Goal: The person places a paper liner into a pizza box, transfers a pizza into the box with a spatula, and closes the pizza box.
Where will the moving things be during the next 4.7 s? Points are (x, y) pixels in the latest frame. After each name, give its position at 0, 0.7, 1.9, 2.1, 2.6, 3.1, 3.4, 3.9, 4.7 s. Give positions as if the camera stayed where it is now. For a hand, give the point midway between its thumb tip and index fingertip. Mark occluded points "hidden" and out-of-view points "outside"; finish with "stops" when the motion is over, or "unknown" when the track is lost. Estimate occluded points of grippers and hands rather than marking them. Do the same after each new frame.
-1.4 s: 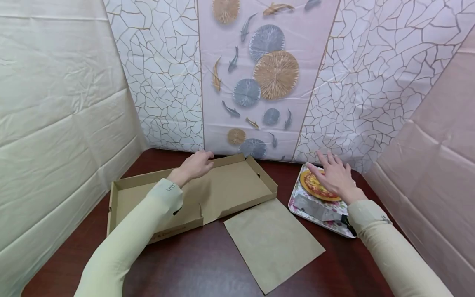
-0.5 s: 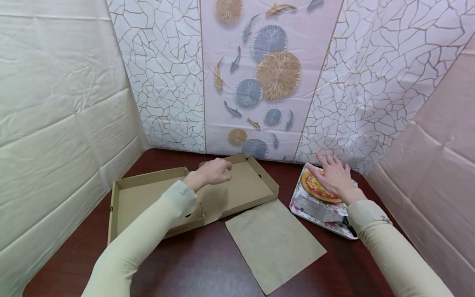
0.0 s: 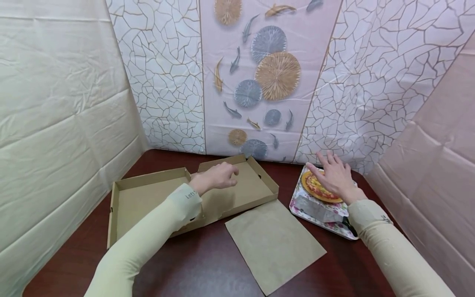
left hand: (241, 179) (251, 186) (259, 202) (260, 205) (263, 212) (264, 224) (265, 226) (263, 215) (264, 212)

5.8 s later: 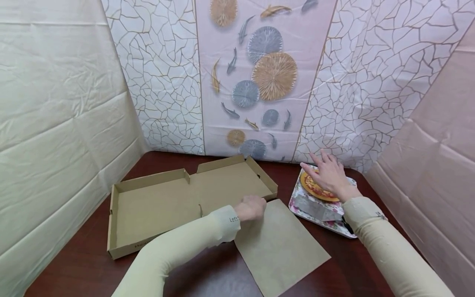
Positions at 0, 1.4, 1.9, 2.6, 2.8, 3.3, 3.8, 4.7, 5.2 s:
brown paper liner sheet: (281, 247) (278, 248) (272, 240) (267, 231) (265, 228) (260, 221) (256, 218) (247, 212) (239, 210)
left hand: (263, 212) (263, 201) (260, 199) (255, 192) (256, 190) (252, 185) (248, 182) (239, 178) (232, 176)

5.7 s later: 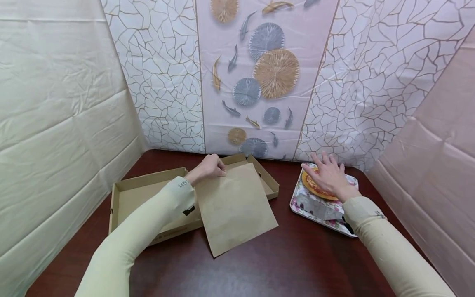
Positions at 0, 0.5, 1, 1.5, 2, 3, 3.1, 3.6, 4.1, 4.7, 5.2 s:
brown paper liner sheet: (235, 208) (229, 207) (226, 207) (224, 208) (220, 206) (214, 204) (214, 204) (210, 202) (205, 203) (200, 203) (196, 203)
left hand: (229, 174) (224, 174) (222, 174) (219, 174) (215, 174) (207, 174) (207, 174) (203, 174) (199, 174) (195, 176) (191, 175)

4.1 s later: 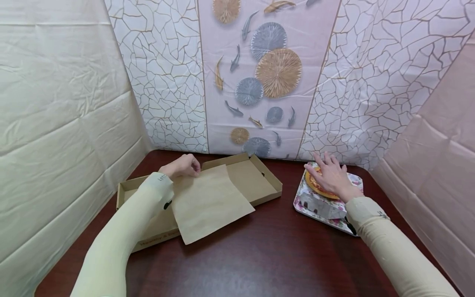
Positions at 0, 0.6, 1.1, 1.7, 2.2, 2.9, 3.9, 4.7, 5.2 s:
brown paper liner sheet: (209, 202) (204, 203) (199, 203) (193, 202) (188, 201) (183, 200) (174, 203) (169, 206) (167, 206)
left hand: (203, 174) (198, 176) (194, 175) (190, 174) (185, 174) (180, 173) (173, 174) (168, 176) (165, 177)

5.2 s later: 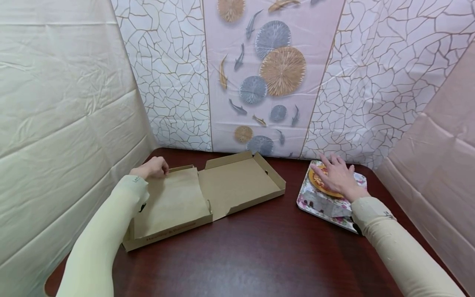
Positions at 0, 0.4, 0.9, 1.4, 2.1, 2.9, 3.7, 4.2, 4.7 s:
left hand: (170, 175) (169, 176) (168, 177) (167, 174) (204, 144) (215, 142) (215, 144) stops

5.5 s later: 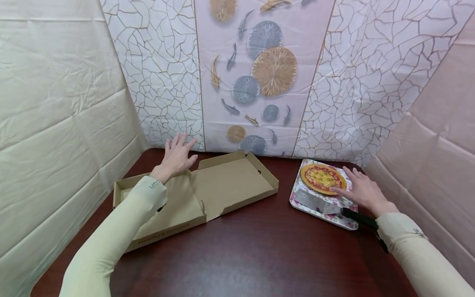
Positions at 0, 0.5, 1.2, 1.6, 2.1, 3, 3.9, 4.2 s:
metal spatula with black handle: (336, 210) (336, 210) (336, 210) (337, 210) (337, 209) (332, 199) (319, 186) (314, 183)
right hand: (342, 178) (343, 201) (350, 214) (353, 218) (353, 218) (347, 206) (334, 192) (330, 190)

